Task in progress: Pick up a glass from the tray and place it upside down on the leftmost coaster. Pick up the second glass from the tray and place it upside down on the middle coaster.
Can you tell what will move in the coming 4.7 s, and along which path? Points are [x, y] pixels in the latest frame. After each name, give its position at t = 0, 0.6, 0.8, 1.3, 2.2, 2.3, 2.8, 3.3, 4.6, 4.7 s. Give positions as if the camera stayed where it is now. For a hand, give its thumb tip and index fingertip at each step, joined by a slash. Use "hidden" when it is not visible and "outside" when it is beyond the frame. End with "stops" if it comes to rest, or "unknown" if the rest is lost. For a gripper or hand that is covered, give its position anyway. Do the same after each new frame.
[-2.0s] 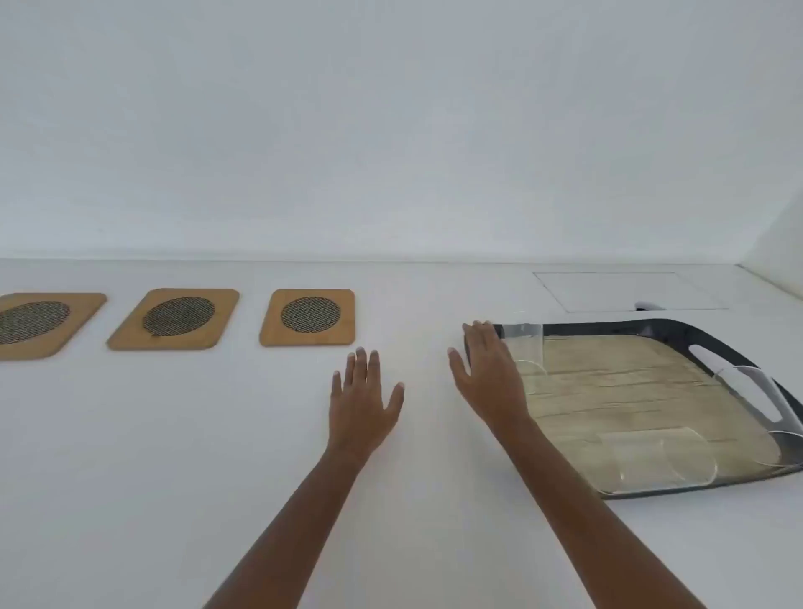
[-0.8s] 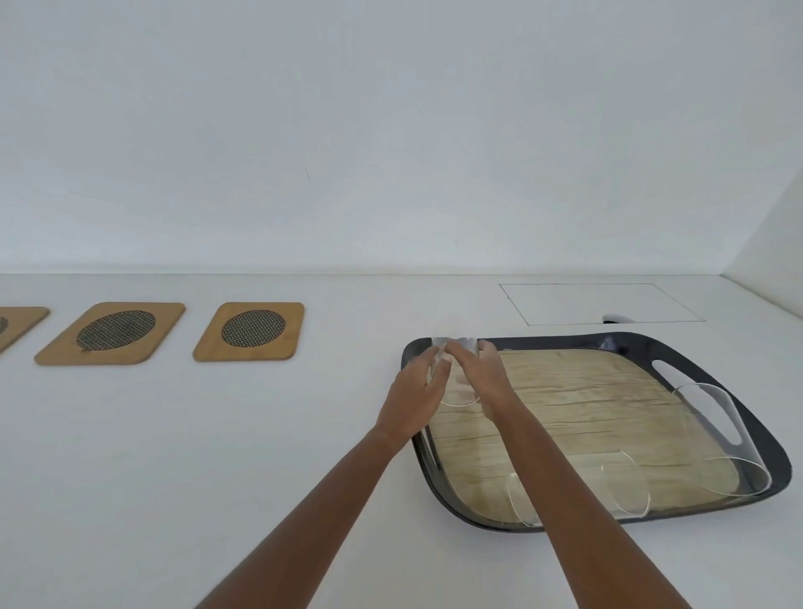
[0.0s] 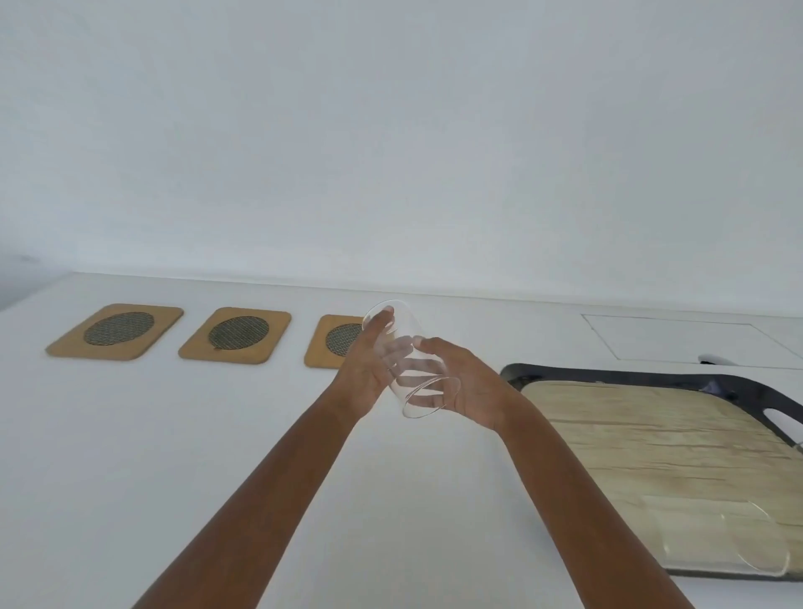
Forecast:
clear drinking glass: [405, 360] [278, 352] [242, 350] [159, 322] [105, 276] [106, 280] [113, 295] stops
left hand: [403, 310]/[406, 324] [299, 323]/[267, 299] [265, 326]/[234, 297] [120, 327]/[96, 305] [102, 354]/[47, 334] [105, 352]/[52, 333] [107, 351]/[59, 335] [106, 351]/[59, 334] [122, 379]/[98, 352] [135, 386]/[113, 359]
right hand: [412, 344]/[399, 347] [257, 347]/[302, 303] [225, 344]/[266, 303] [137, 321]/[172, 281] [84, 274]/[125, 242] [85, 279]/[125, 247] [92, 292]/[131, 261] [91, 292]/[130, 260] [139, 377]/[167, 340] [149, 386]/[175, 350]

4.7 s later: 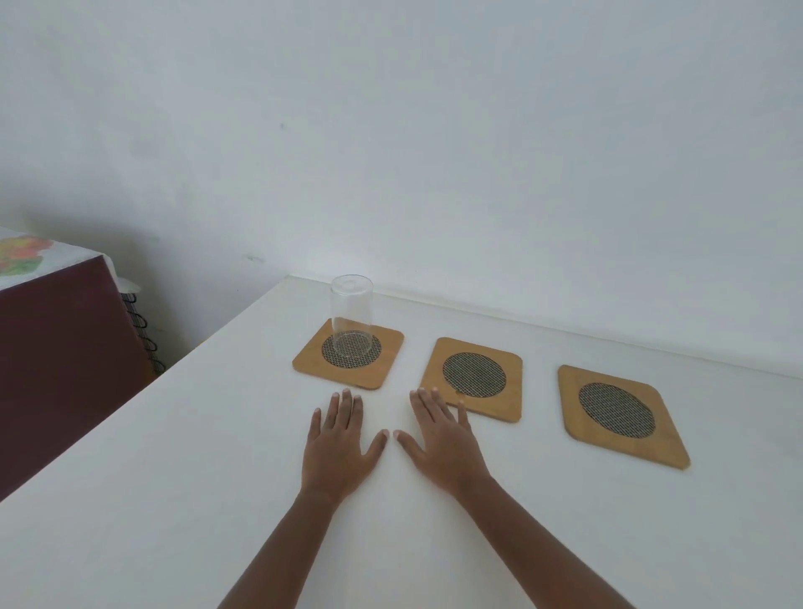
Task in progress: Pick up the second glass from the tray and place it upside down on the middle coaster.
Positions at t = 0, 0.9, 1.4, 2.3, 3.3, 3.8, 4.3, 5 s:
clear drinking glass: hidden outside outside outside outside [757, 450] [583, 380] [493, 351]
left hand: [383, 425]/[354, 387] outside/[764, 485] outside outside outside outside/[774, 347] [553, 353]/[535, 330] [450, 410]/[425, 374]
right hand: [397, 428]/[413, 387] outside outside outside outside [716, 439]/[750, 379] [576, 381]/[599, 328] [482, 353]/[505, 312]

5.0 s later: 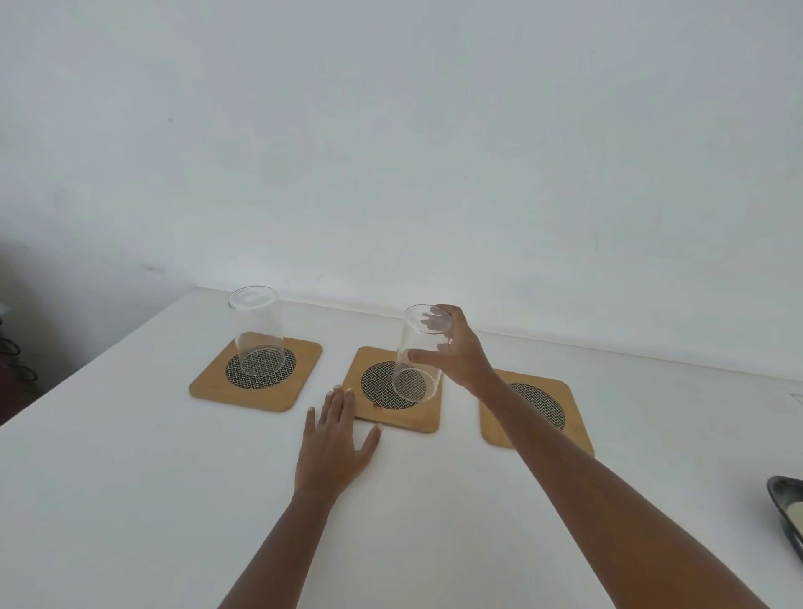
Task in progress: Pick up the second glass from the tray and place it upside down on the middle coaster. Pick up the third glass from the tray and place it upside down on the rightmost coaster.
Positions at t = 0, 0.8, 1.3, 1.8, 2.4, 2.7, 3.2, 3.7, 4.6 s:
clear drinking glass: [420, 353] [401, 342] stops
left hand: [375, 421]/[348, 381] [383, 414]/[353, 372] [384, 413]/[354, 372] [386, 421]/[358, 377] [472, 496]/[441, 445] [547, 527]/[509, 470] outside/[760, 489] outside outside
right hand: [406, 357]/[430, 311] [384, 343]/[408, 295] [382, 341]/[409, 294] [433, 364]/[464, 335] [536, 513]/[540, 468] [600, 540]/[598, 489] outside outside outside

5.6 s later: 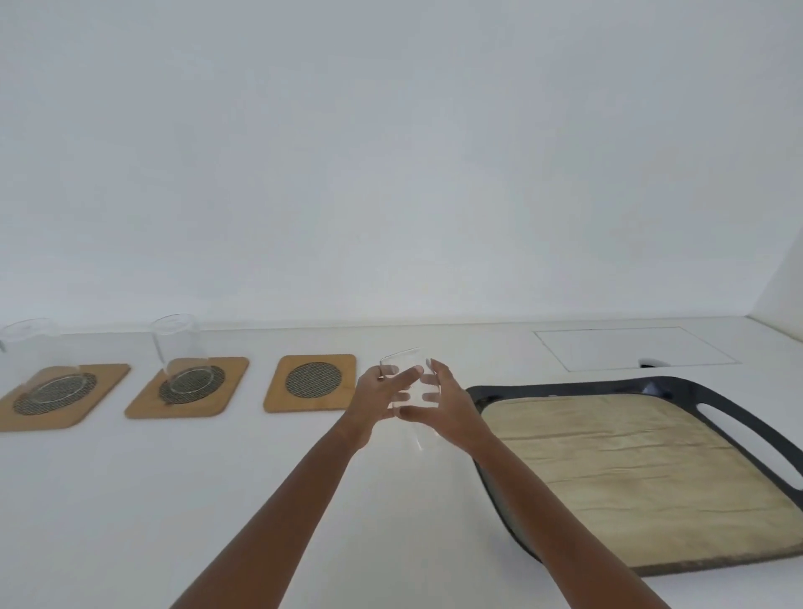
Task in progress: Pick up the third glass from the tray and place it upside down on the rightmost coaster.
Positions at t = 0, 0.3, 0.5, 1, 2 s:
clear drinking glass: [413, 399] [347, 387] [324, 378] [308, 339] [305, 347]
left hand: [424, 367]/[409, 372] [370, 365]/[341, 359] [324, 350]/[321, 347] [282, 418]/[267, 390] [284, 412]/[274, 384]
right hand: [395, 409]/[426, 359] [326, 394]/[370, 350] [299, 385]/[345, 343] [294, 346]/[326, 302] [291, 353]/[320, 317]

